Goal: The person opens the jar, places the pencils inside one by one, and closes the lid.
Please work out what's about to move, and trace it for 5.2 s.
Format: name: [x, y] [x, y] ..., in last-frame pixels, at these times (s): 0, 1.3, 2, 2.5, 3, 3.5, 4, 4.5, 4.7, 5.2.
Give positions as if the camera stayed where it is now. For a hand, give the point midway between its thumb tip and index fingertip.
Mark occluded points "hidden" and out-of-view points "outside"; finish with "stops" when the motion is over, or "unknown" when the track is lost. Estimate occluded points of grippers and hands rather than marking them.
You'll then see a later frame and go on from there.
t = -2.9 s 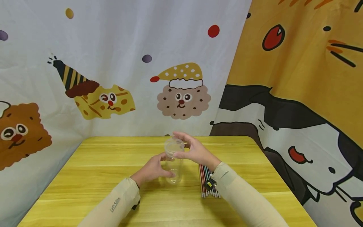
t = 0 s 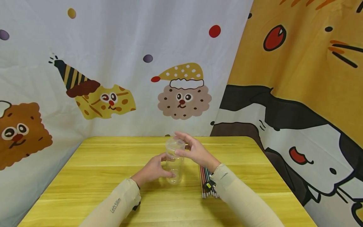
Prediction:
clear plastic jar lid: [176, 145] [185, 140] [191, 145] [205, 148] [215, 150] stops
right hand: [176, 142] [186, 137] [191, 143] [205, 145] [214, 148] [216, 151] stops

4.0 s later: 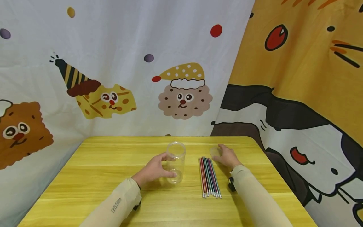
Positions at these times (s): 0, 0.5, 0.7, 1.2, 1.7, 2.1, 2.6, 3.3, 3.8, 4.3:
teal striped pencil: hidden hidden hidden hidden [216, 177] [216, 177] [217, 177] [223, 175] [223, 174] [224, 169]
right hand: [217, 151] [217, 151] [217, 151] [218, 150] [217, 157] [216, 161] [216, 160] [217, 160] [215, 160] [217, 152]

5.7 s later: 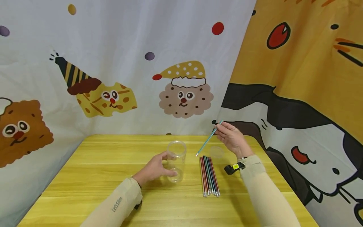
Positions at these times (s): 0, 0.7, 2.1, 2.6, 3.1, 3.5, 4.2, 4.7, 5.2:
teal striped pencil: [209, 139] [199, 133] [180, 143] [178, 150] [176, 158] [176, 158] [176, 159] stops
right hand: [220, 125] [215, 125] [191, 123] [182, 131] [178, 138] [177, 139] [174, 141] [175, 142] [175, 145]

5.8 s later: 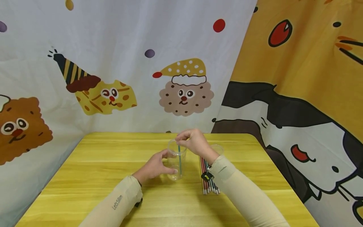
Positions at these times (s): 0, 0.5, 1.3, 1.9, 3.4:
right hand: [177, 142] [188, 133] [207, 149] [212, 157] [219, 164]

